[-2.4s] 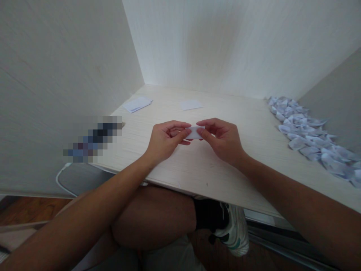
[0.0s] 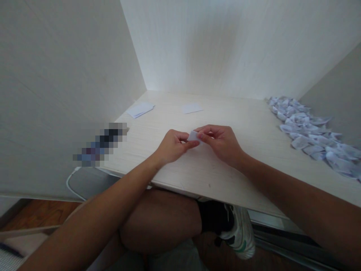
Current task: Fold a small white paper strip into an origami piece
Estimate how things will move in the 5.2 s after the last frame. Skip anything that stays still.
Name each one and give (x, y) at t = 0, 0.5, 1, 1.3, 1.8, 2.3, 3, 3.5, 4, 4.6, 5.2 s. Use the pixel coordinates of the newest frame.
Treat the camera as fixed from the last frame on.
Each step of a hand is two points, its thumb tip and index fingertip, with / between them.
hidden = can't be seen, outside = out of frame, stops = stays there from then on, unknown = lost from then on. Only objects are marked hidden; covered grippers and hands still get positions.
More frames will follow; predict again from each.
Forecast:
left hand: (200, 142)/(196, 147) (205, 142)/(201, 146) (203, 144)/(197, 147) (126, 121)/(128, 120) (122, 139)/(115, 130) (124, 139)/(116, 129) (125, 137)/(116, 127) (124, 136)/(113, 125) (122, 137)/(111, 128) (120, 139)/(114, 128) (120, 139)/(115, 128)
right hand: (196, 134)/(195, 137) (195, 130)/(197, 135) (197, 132)/(197, 137) (199, 126)/(200, 133) (196, 129)/(198, 135) stops

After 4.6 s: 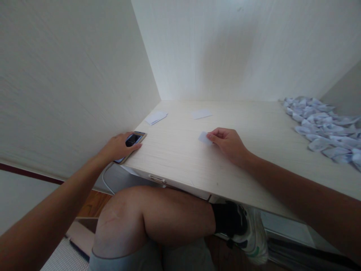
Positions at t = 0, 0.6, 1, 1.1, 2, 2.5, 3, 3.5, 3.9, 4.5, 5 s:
small white paper strip: (205, 138) (205, 138) (206, 137) (205, 138) (205, 139) (205, 138) (205, 138) (207, 137) (215, 133) (217, 136) (216, 136)
left hand: (140, 143)/(136, 135) (140, 144)/(137, 134) (143, 142)/(137, 135) (144, 142)/(137, 134) (145, 135)/(139, 125) (145, 137)/(138, 124) (146, 137)/(137, 124) unknown
right hand: (204, 134)/(208, 139) (204, 134)/(208, 139) (204, 134)/(208, 139) (204, 134)/(208, 139) (204, 133)/(208, 140) (204, 134)/(208, 140) (204, 135)/(208, 139) (207, 134)/(209, 137) (215, 128)/(219, 133) (218, 133)/(219, 138) (216, 132)/(218, 138)

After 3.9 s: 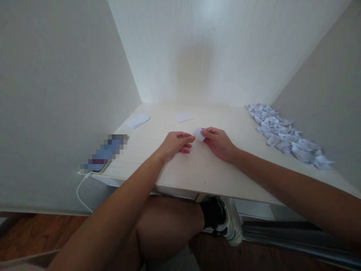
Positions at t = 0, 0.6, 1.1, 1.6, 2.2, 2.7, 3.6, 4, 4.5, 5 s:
small white paper strip: (199, 135) (201, 138) (200, 138) (200, 137) (198, 139) (200, 138) (198, 143) (196, 150) (193, 154) (192, 154)
left hand: (196, 138)/(194, 139) (203, 138)/(199, 141) (201, 141)/(199, 145) (200, 143)/(190, 139) (199, 141)/(199, 133) (197, 136)/(200, 131) (198, 143)/(196, 138) (191, 146)/(192, 145) (190, 148)/(193, 148) (190, 149)/(189, 146)
right hand: (199, 131)/(202, 135) (202, 135)/(203, 139) (200, 134)/(202, 139) (199, 136)/(202, 139) (200, 138)/(201, 140) (203, 134)/(199, 138) (201, 140)/(200, 135) (201, 146)/(198, 145) (199, 155)/(194, 154) (197, 155)/(197, 157)

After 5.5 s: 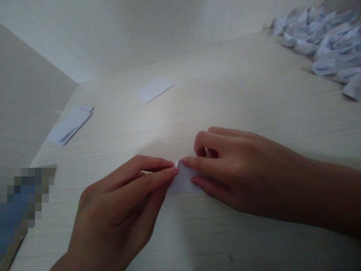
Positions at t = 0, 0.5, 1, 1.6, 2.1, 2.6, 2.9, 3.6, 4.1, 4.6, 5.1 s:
left hand: (167, 182)/(183, 178) (164, 182)/(187, 180) (161, 181)/(185, 176) (167, 180)/(186, 175) (169, 180)/(190, 176) (168, 179)/(191, 177) (166, 179)/(189, 177) (168, 179)/(192, 174) (167, 179)/(190, 174) (172, 182)/(194, 176) (191, 204)/(184, 176)
right hand: (192, 175)/(194, 172) (190, 174)/(193, 171) (192, 171)/(189, 169) (195, 167)/(189, 168) (195, 167)/(189, 169) (197, 168)/(191, 170) (196, 167)/(190, 170) (196, 166)/(192, 171) (197, 166)/(193, 170) (198, 166)/(192, 169) (195, 165)/(186, 160)

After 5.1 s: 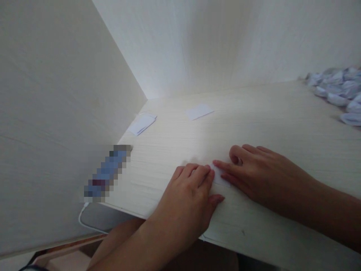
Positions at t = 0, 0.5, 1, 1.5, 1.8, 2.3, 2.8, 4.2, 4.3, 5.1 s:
small white paper strip: (217, 178) (212, 175) (214, 173) (218, 181) (222, 185) (225, 188) (224, 183) (211, 182) (210, 182) (215, 183)
left hand: (218, 194)/(215, 175) (218, 204)/(213, 177) (214, 196)/(215, 180) (209, 184)/(216, 186) (211, 183)/(212, 186) (223, 182)/(212, 178) (215, 187)/(219, 185) (207, 186)/(212, 184) (208, 187)/(212, 185) (205, 183)/(212, 181)
right hand: (224, 170)/(217, 166) (223, 171)/(217, 165) (224, 173)/(215, 162) (224, 177)/(213, 168) (223, 177)/(215, 167) (219, 181)/(222, 173) (220, 170)/(221, 170) (223, 184)/(215, 186) (222, 185)/(215, 186) (222, 179)/(216, 176)

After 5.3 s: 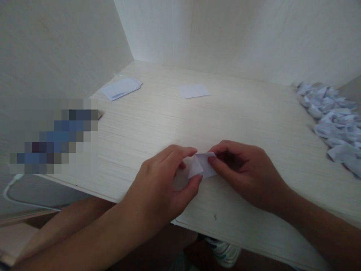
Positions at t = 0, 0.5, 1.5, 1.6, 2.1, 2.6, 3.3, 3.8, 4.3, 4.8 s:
small white paper strip: (201, 166) (213, 172) (203, 171) (202, 170) (199, 170) (196, 168) (196, 169) (196, 168) (197, 174) (202, 187)
left hand: (193, 170)/(199, 156) (211, 179)/(215, 167) (194, 165)/(201, 163) (194, 165)/(200, 163) (192, 169)/(196, 171) (191, 171)/(198, 173) (179, 189)/(199, 176) (178, 196)/(196, 183) (188, 199)/(201, 180) (196, 200)/(195, 175)
right hand: (210, 158)/(206, 163) (210, 157)/(206, 168) (208, 160)/(201, 163) (210, 160)/(201, 163) (207, 170)/(200, 176) (205, 172)/(196, 175) (201, 172)/(192, 174) (200, 176)/(193, 177) (207, 196)/(194, 181) (213, 198)/(200, 171)

